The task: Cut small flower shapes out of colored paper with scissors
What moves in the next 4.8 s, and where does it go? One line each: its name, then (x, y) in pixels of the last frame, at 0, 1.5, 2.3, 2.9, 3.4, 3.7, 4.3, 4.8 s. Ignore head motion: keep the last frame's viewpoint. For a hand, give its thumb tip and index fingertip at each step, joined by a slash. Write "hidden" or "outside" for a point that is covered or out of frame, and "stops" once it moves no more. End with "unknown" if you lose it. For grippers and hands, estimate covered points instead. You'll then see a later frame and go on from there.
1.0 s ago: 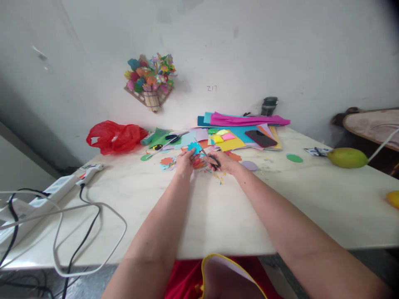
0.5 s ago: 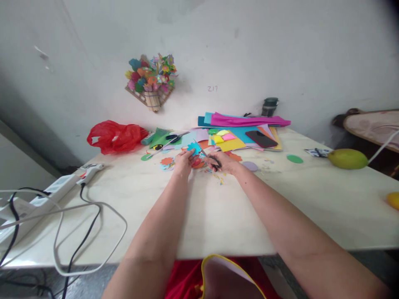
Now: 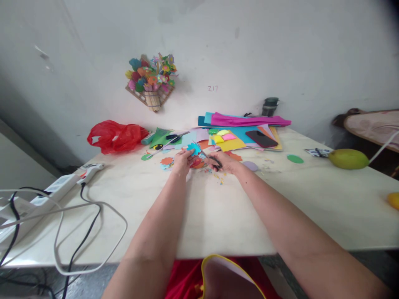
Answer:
right hand: (198, 163)/(208, 163) (202, 163)/(210, 164) (202, 164)/(209, 164) (203, 163)/(209, 163) (205, 163)/(207, 163) stops

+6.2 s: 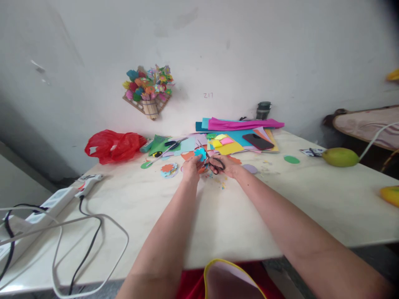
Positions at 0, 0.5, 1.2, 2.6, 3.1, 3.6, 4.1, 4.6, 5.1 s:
blue paper flower: (200, 154) (200, 153) (200, 153) (197, 157) (202, 162) (209, 170) (207, 164) (206, 161) (206, 160)
left hand: (201, 154)/(197, 157) (201, 155)/(198, 158) (202, 154)/(198, 159) (200, 157)/(194, 160) (204, 162)/(198, 164) (213, 169)/(206, 170) (209, 165)/(204, 164) (208, 163)/(204, 162) (208, 161)/(204, 162)

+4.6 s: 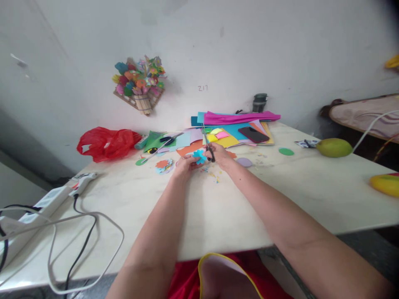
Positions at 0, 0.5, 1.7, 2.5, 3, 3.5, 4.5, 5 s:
blue paper flower: (200, 156) (200, 155) (190, 150) stops
black-handled scissors: (209, 149) (210, 149) (208, 156) stops
left hand: (202, 157)/(198, 157) (203, 156)/(199, 157) (194, 149)/(189, 151) (195, 150)/(190, 152) stops
right hand: (198, 153)/(205, 149) (199, 149)/(206, 147) (201, 159)/(210, 163) (197, 158)/(206, 162) (197, 159)/(208, 162) (198, 160)/(208, 163) stops

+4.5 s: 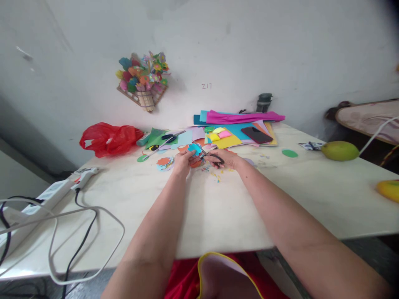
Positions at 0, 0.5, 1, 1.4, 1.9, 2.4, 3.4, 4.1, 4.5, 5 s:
right hand: (201, 160)/(211, 162) (201, 161)/(210, 161) (202, 162)/(212, 162) (203, 163)/(212, 162) (202, 163)/(210, 162) (202, 162)/(210, 162) (200, 160)/(211, 161) (197, 153)/(207, 159) (194, 151)/(204, 158) (193, 150)/(203, 158)

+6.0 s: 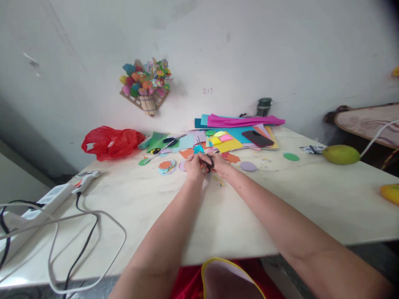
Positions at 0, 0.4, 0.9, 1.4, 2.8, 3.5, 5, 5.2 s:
blue paper flower: (199, 150) (198, 151) (195, 153) (201, 158) (203, 158) (195, 153) stops
black-handled scissors: (206, 159) (206, 158) (207, 158) (216, 150) (212, 152) (213, 158) stops
left hand: (202, 152)/(199, 159) (200, 152)/(196, 157) (199, 152)/(194, 156) (204, 158)/(197, 160) (205, 159)/(199, 160) (197, 154)/(190, 156) stops
right hand: (194, 154)/(204, 161) (194, 157)/(204, 161) (194, 158)/(206, 161) (202, 152)/(211, 152) (202, 155)/(209, 151) (205, 159)/(212, 162) (204, 166)/(214, 166) (204, 166)/(215, 166)

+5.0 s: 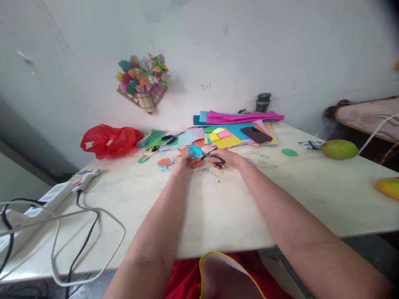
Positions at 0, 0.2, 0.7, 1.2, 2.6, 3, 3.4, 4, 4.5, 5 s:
right hand: (202, 163)/(212, 163) (202, 162)/(213, 163) (201, 162)/(212, 162) (203, 161)/(212, 162) (205, 161)/(213, 162) (204, 164)/(211, 163) (205, 162)/(211, 163) (204, 162)/(212, 162) (202, 161)/(211, 161) (199, 153)/(207, 158)

